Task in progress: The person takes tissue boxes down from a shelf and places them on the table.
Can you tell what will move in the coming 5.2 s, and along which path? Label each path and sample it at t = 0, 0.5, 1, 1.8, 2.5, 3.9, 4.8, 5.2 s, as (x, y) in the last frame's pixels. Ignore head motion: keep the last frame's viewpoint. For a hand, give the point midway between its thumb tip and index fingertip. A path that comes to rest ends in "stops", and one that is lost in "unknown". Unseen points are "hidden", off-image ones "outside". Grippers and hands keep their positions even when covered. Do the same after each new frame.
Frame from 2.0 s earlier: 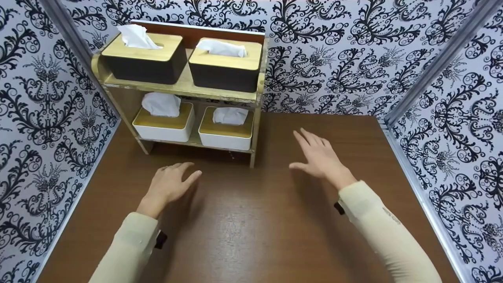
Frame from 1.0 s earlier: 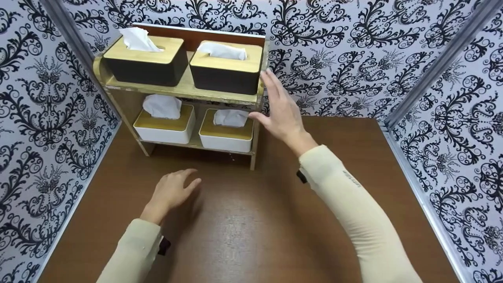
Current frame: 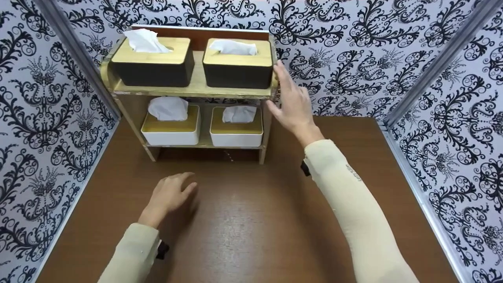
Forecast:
left hand: (197, 181) (198, 181) (197, 181) (196, 180) (179, 162) (134, 83) (137, 80) unknown
right hand: (271, 86) (281, 84) stops

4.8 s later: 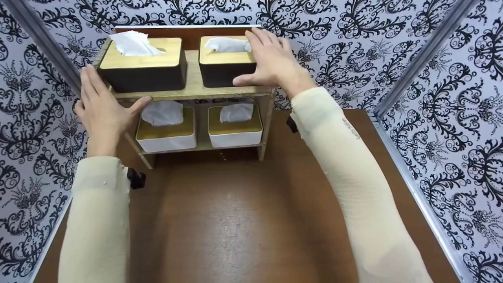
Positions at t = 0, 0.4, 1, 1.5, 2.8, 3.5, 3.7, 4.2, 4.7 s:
black tissue box with wooden lid and flattened tissue: (233, 61) (233, 61) (233, 61) (232, 60) (229, 70) (236, 91) (242, 103) (253, 128) (275, 144)
right hand: (241, 57) (232, 51) (219, 46) (217, 56) (211, 70) (220, 102) (226, 114) (242, 139) (266, 151)

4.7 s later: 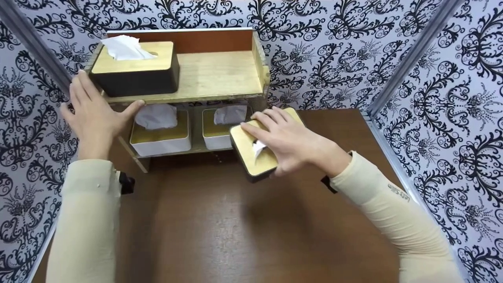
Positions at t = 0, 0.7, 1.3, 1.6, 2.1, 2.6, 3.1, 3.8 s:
black tissue box with wooden lid and flattened tissue: (268, 145) (300, 149) (325, 153) (333, 156) (343, 157) (347, 161) stops
right hand: (259, 151) (289, 155) (314, 156) (324, 158) (337, 158) (340, 161) stops

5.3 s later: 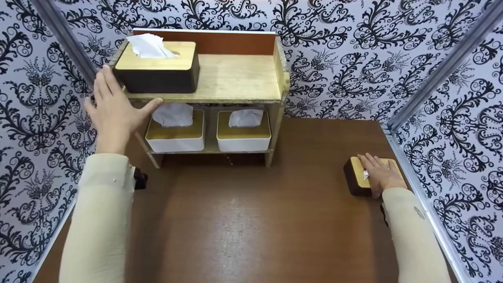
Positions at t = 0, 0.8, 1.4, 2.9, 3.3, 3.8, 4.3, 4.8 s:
right hand: (370, 178) (367, 177) (338, 162) (241, 132) (217, 108) (196, 75) (180, 69) (172, 69)

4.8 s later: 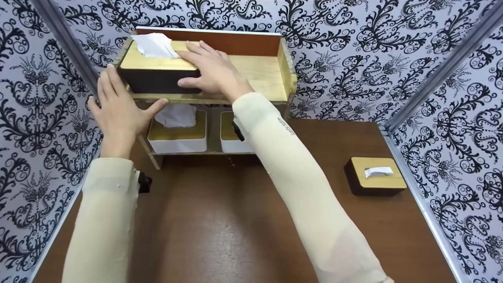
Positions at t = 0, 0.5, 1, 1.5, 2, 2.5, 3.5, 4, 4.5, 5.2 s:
black tissue box with wooden lid and upright tissue: (163, 67) (179, 68) (179, 69) (179, 69) (186, 71) (201, 71) (223, 113) (232, 133) (243, 154) (267, 174)
right hand: (178, 69) (193, 68) (184, 60) (186, 66) (193, 73) (208, 75) (224, 114) (237, 136) (252, 156) (273, 176)

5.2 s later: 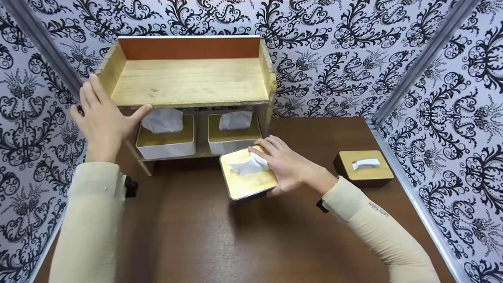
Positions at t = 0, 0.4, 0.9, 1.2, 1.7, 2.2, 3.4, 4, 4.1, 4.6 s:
black tissue box with wooden lid and upright tissue: (254, 172) (268, 178) (289, 176) (297, 175) (305, 171) (307, 171) stops
right hand: (260, 174) (275, 180) (293, 179) (300, 177) (306, 172) (308, 173) (315, 172) (310, 171) (308, 169) (298, 166)

